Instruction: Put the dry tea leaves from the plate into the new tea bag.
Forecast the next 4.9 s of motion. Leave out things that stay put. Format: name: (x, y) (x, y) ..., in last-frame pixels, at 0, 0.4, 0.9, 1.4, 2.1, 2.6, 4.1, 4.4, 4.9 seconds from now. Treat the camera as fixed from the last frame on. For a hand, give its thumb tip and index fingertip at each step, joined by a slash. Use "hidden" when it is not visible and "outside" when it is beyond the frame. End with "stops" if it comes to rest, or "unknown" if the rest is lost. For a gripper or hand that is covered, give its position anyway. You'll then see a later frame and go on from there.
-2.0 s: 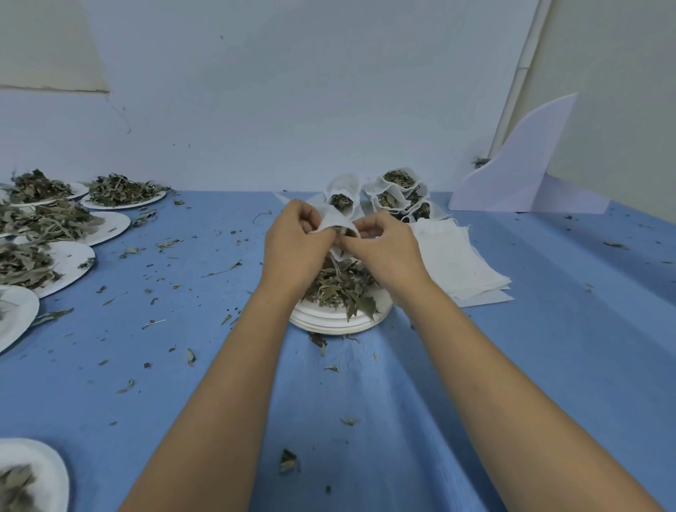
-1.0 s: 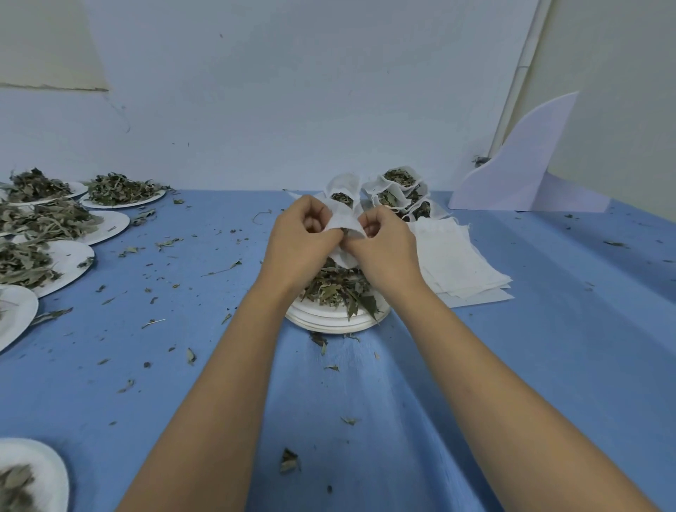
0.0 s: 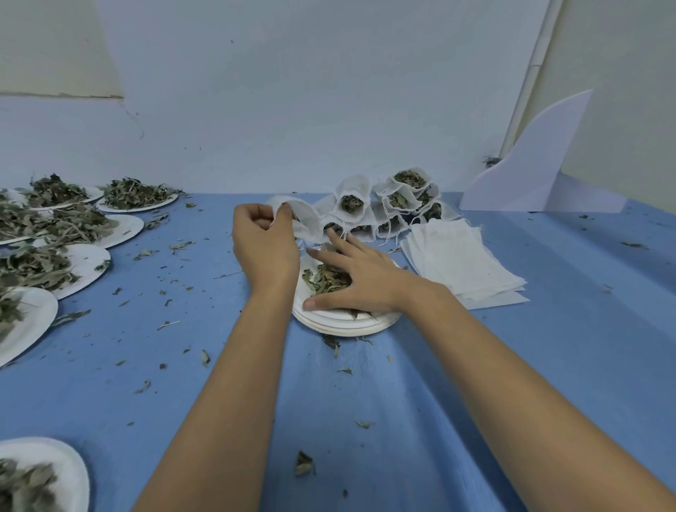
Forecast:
white mesh tea bag: (296, 216) (292, 220) (293, 222) (277, 213) (277, 218) (279, 219) (286, 225) stops
left hand: (283, 201)/(274, 211) (279, 207)/(269, 214) (276, 209)/(268, 217) (255, 201)/(248, 212) (258, 208)/(249, 216) (260, 209)/(251, 217) (267, 216)/(258, 222) stops
right hand: (304, 304)/(306, 244) (311, 273)/(328, 269) (338, 266)/(332, 263) (295, 258)/(315, 235) (320, 266)/(317, 264) (315, 281)/(310, 242) (323, 273)/(311, 223) (325, 265)/(330, 259) (352, 274)/(336, 265)

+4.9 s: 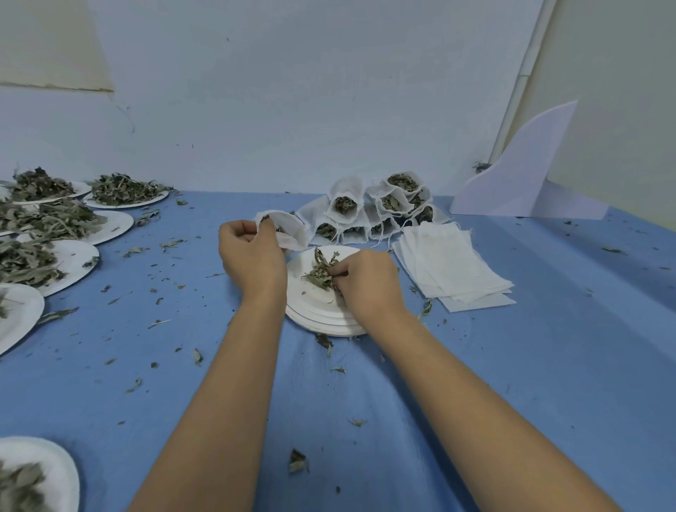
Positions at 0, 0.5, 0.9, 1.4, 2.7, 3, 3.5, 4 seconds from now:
white mesh tea bag: (285, 228) (289, 229) (311, 232) (309, 232) (318, 237) (321, 239) (331, 242) (334, 241)
bunch of dry tea leaves: (325, 271) (344, 246) (342, 240) (337, 258) (345, 243) (344, 250) (353, 265) (344, 260)
left hand: (265, 218)/(257, 224) (272, 217)/(263, 227) (309, 221)/(302, 225) (324, 229)/(324, 229) (346, 255)/(329, 249) (344, 257)/(327, 253) (359, 272)/(337, 263) (343, 260)/(328, 255)
right hand: (345, 275)/(330, 266) (352, 245)/(345, 234) (345, 239)/(342, 219) (342, 256)/(337, 242) (356, 236)/(354, 237) (361, 236)/(350, 230) (356, 247)/(346, 239) (357, 245)/(353, 247)

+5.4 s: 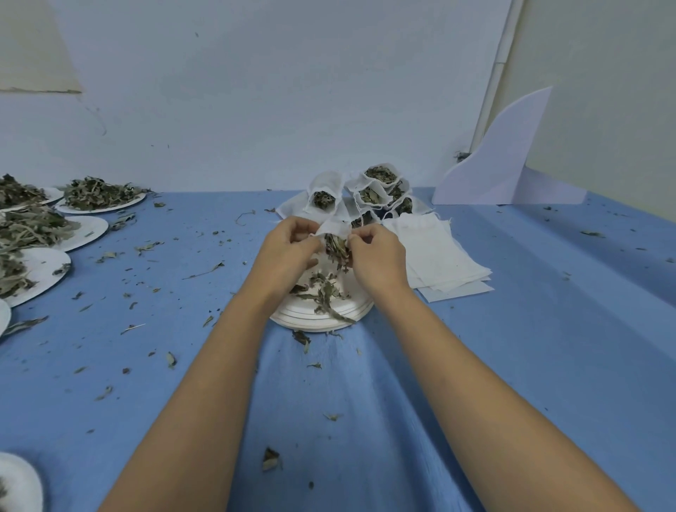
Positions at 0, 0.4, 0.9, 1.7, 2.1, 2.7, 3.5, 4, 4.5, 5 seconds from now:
white mesh tea bag: (330, 232) (310, 227) (303, 231) (314, 228) (310, 222) (320, 226) (293, 234) (277, 218) (275, 220) (269, 213)
bunch of dry tea leaves: (336, 251) (321, 265) (315, 266) (317, 233) (316, 244) (321, 228) (291, 234) (276, 220) (273, 223) (267, 215)
left hand: (324, 240)/(324, 228) (324, 237)/(299, 234) (298, 240)/(288, 240) (328, 243)/(305, 229) (306, 234)/(294, 234) (321, 248)/(304, 216) (284, 216)/(268, 229) (267, 210)/(254, 222) (265, 216)/(250, 227) (257, 209)/(244, 220)
right hand: (356, 231)/(348, 232) (332, 228)/(325, 231) (324, 235)/(317, 238) (336, 233)/(327, 226) (323, 228)/(324, 228) (340, 215)/(340, 219) (292, 258)/(308, 219) (320, 340)/(302, 291) (307, 320)/(312, 307) (289, 272)/(291, 233)

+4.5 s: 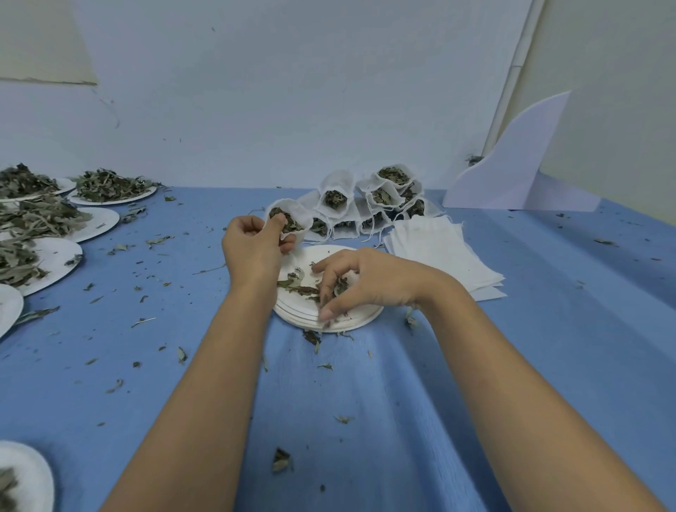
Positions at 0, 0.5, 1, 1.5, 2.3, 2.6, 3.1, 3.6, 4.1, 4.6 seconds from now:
white mesh tea bag: (288, 219) (283, 211) (275, 206) (277, 210) (276, 212) (282, 215) (309, 223) (311, 206) (281, 216) (313, 219)
bunch of dry tea leaves: (286, 221) (281, 213) (273, 207) (276, 212) (274, 214) (280, 218) (324, 236) (320, 232) (317, 228) (314, 225)
left hand: (278, 214)/(263, 224) (271, 206)/(258, 217) (264, 201)/(250, 213) (267, 207)/(253, 216) (266, 210)/(253, 218) (273, 208)/(259, 220) (315, 219)/(306, 221) (359, 254)/(353, 245) (315, 239)/(312, 236) (294, 226)/(291, 229)
right hand: (319, 320)/(324, 307) (302, 271)/(304, 231) (294, 274)/(304, 274) (324, 255)/(315, 245) (320, 268)/(306, 266) (330, 253)/(314, 249) (333, 240)/(322, 231) (362, 252)/(364, 253) (323, 239)/(317, 241) (334, 222)/(336, 208)

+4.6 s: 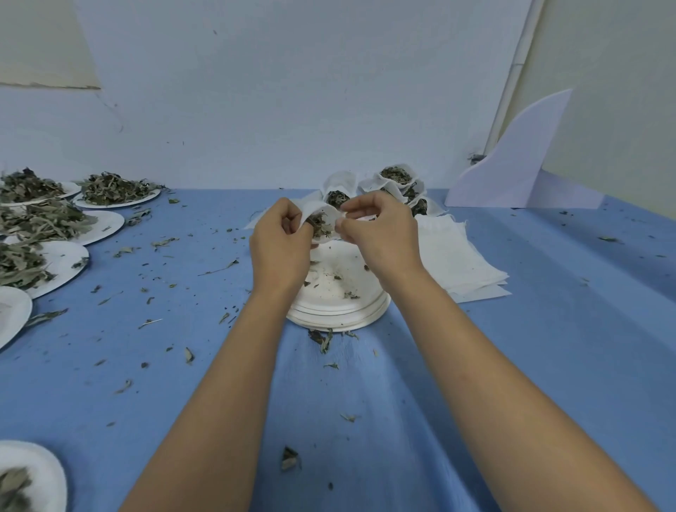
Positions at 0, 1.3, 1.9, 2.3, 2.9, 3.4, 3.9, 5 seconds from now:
white mesh tea bag: (317, 220) (290, 210) (281, 206) (278, 192) (279, 196) (279, 200) (278, 202) (274, 208)
bunch of dry tea leaves: (318, 225) (293, 213) (283, 209) (280, 195) (279, 199) (280, 203) (279, 205) (272, 212)
left hand: (298, 226)/(295, 229) (283, 204)/(262, 226) (268, 200)/(250, 222) (260, 187)/(242, 211) (260, 186)/(241, 211) (260, 191)/(242, 215) (259, 194)/(241, 217) (252, 190)/(238, 217)
right hand: (337, 221)/(340, 208) (342, 301)/(343, 286) (340, 258)/(334, 255) (342, 274)/(338, 285) (345, 293)/(344, 293) (329, 263)/(322, 266) (317, 262)/(302, 265) (331, 270)/(309, 262)

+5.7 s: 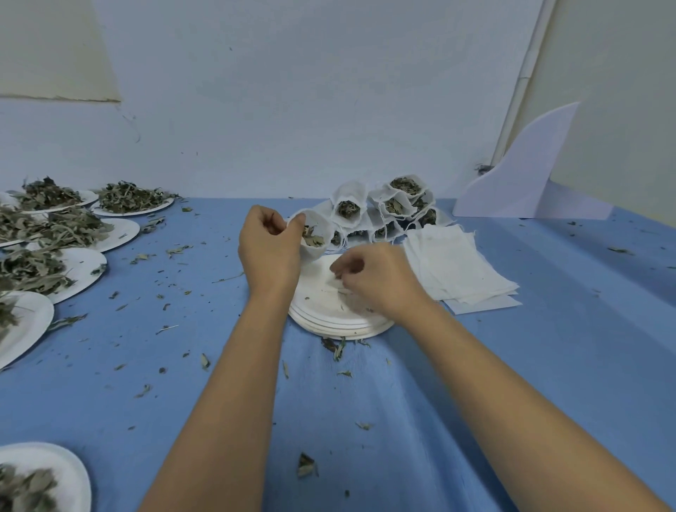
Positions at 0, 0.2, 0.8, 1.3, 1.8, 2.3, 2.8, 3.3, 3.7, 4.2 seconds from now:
white mesh tea bag: (311, 232) (316, 236) (312, 235) (317, 230) (312, 231) (315, 233) (315, 235) (323, 234) (342, 232) (357, 137)
bunch of dry tea leaves: (311, 236) (315, 242) (315, 235) (315, 229) (311, 230) (314, 231) (314, 234) (322, 234) (341, 231) (364, 149)
left hand: (300, 212)/(282, 227) (306, 213)/(288, 218) (322, 213)/(321, 219) (298, 212)/(297, 215) (291, 214)/(292, 216) (295, 216)/(296, 217) (294, 218)/(296, 220) (307, 219)/(308, 220) (329, 218)/(330, 218) (336, 145)/(343, 129)
right hand: (350, 274)/(331, 269) (354, 234)/(350, 215) (339, 222)/(319, 232) (354, 250)/(346, 252) (364, 312)/(377, 305) (386, 266)/(389, 275) (380, 276)/(377, 275) (340, 224)/(333, 228) (352, 229)/(357, 202) (393, 145)/(374, 126)

